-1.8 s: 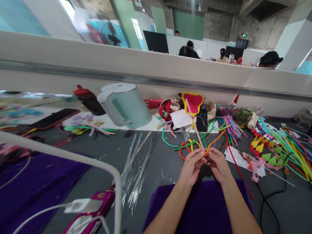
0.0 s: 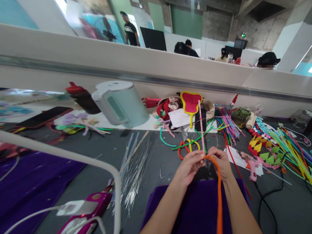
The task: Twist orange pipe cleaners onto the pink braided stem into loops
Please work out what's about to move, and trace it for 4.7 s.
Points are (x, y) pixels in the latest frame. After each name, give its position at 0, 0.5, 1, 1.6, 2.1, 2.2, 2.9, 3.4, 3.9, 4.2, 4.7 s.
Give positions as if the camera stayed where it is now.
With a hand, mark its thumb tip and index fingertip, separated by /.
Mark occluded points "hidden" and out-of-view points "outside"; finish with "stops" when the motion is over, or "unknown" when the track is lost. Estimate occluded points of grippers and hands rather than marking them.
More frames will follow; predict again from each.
pink braided stem with wire loop: (202, 128) (198, 124) (195, 111) (219, 117) (220, 183) (236, 211) hidden hidden hidden hidden hidden
orange pipe cleaner: (219, 187) (185, 179) (186, 136) (209, 135) (228, 199) outside hidden outside hidden hidden hidden
left hand: (206, 156)/(204, 153) (206, 154)/(204, 152) (206, 154)/(206, 152) (208, 159)/(210, 157) outside/(227, 229) outside unknown
right hand: (209, 156)/(209, 157) (210, 154)/(209, 156) (209, 151)/(209, 153) (210, 154)/(211, 157) outside/(236, 229) outside unknown

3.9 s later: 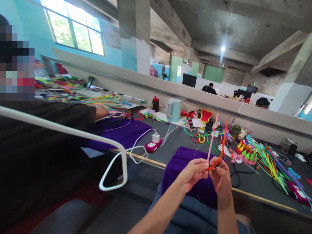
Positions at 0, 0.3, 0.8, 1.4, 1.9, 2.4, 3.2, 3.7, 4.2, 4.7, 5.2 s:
pink braided stem with wire loop: (213, 138) (214, 140) (204, 131) (198, 132) (197, 132) (200, 139) (210, 144) (205, 136) (202, 129) (205, 129) (209, 145)
orange pipe cleaner: (223, 148) (225, 157) (227, 166) (222, 162) (225, 161) (227, 161) (241, 190) (236, 165) (221, 142) (220, 142) (217, 146)
left hand: (209, 166)/(208, 164) (209, 165)/(208, 163) (211, 164)/(208, 162) (206, 161)/(205, 159) (207, 163)/(204, 160) (207, 163)/(206, 161) (208, 171)/(208, 169) (210, 168)/(207, 165) (210, 167)/(207, 165) (210, 166)/(207, 165) (209, 173)/(208, 170)
right hand: (218, 167)/(215, 162) (210, 170)/(212, 168) (212, 166)/(215, 167) (210, 161)/(212, 161) (210, 162)/(211, 163) (210, 165)/(210, 163) (213, 172)/(211, 173) (214, 169)/(213, 171) (213, 165)/(212, 167) (212, 165)/(213, 169) (215, 166)/(212, 169)

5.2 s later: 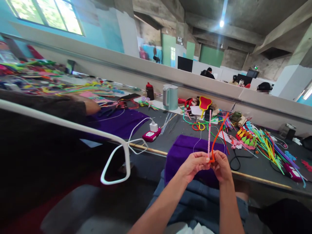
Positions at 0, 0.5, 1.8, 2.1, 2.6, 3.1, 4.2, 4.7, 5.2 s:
pink braided stem with wire loop: (210, 133) (208, 130) (211, 120) (207, 129) (203, 125) (200, 115) (202, 131) (201, 121) (208, 130)
orange pipe cleaner: (217, 134) (218, 136) (220, 150) (227, 148) (235, 156) (239, 166) (235, 164) (238, 166) (237, 187)
left hand: (210, 161)/(208, 157) (211, 161)/(208, 159) (213, 160)/(210, 158) (211, 158)/(209, 155) (211, 157)/(208, 154) (211, 155)/(208, 153) (207, 152)/(205, 150) (208, 153)/(206, 150) (208, 156)/(208, 154)

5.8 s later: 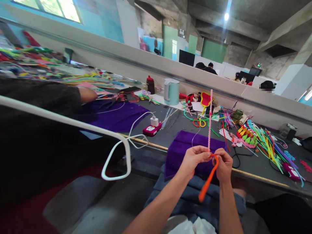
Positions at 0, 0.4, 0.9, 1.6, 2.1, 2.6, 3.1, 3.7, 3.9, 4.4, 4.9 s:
pink braided stem with wire loop: (210, 122) (209, 117) (213, 115) (224, 122) (209, 131) (208, 133) (199, 127) (201, 126) (198, 120) (200, 115) (206, 125)
orange pipe cleaner: (211, 176) (206, 139) (204, 135) (219, 135) (213, 137) (215, 137) (223, 157) (226, 151) (227, 151) (225, 151) (232, 156)
left hand: (212, 154)/(209, 151) (211, 154)/(209, 151) (212, 154)/(210, 153) (212, 157)/(211, 157) (209, 157)/(208, 154) (206, 157)/(206, 154) (205, 153)/(205, 150) (209, 154)/(207, 150) stops
right hand: (217, 156)/(215, 157) (216, 153)/(215, 154) (214, 150)/(213, 155) (211, 151)/(213, 149) (212, 153)/(212, 152) (214, 154)/(214, 155) (213, 153)/(216, 154) (213, 153)/(213, 152) (213, 152)/(214, 152) (212, 151)/(212, 151) (214, 155)/(213, 155)

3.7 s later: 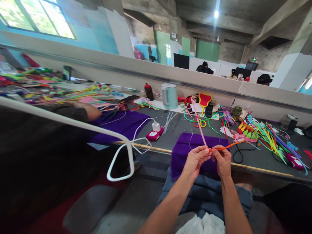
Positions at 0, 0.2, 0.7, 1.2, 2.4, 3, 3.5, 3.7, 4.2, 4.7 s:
pink braided stem with wire loop: (200, 125) (196, 120) (198, 115) (205, 124) (213, 112) (229, 123) (211, 124) (209, 125) (204, 129) (199, 118)
orange pipe cleaner: (227, 147) (228, 147) (225, 147) (232, 151) (222, 130) (219, 134) (218, 136) (218, 138) (217, 136) (231, 153)
left hand: (210, 151)/(208, 148) (210, 150)/(207, 148) (210, 150)/(207, 148) (209, 150)/(208, 148) (213, 152)/(212, 151) (211, 156)/(213, 156) (213, 156)/(211, 154) (211, 155)/(209, 153) (209, 151)/(209, 148) (210, 150)/(207, 147)

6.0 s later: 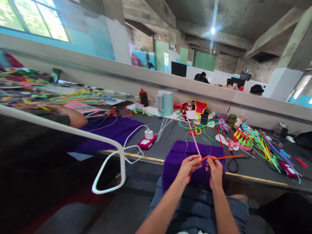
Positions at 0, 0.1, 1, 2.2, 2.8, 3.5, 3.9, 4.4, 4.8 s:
pink braided stem with wire loop: (194, 136) (195, 137) (195, 131) (198, 136) (201, 132) (203, 132) (202, 126) (208, 123) (215, 125)
orange pipe cleaner: (223, 158) (222, 157) (224, 161) (228, 163) (229, 164) (237, 169) (223, 143) (214, 136) (214, 138)
left hand: (202, 159)/(201, 157) (202, 160)/(201, 157) (203, 161)/(201, 160) (205, 160)/(204, 157) (206, 161)/(203, 159) (209, 162)/(205, 161) (211, 162)/(207, 161) (211, 162)/(209, 163) (209, 164)/(210, 164)
right hand: (208, 159)/(208, 157) (208, 159)/(208, 158) (208, 159)/(207, 160) (209, 159)/(208, 159) (209, 163)/(208, 164) (211, 163)/(210, 164) (214, 161)/(212, 162) (214, 159)/(213, 163) (215, 159)/(215, 164)

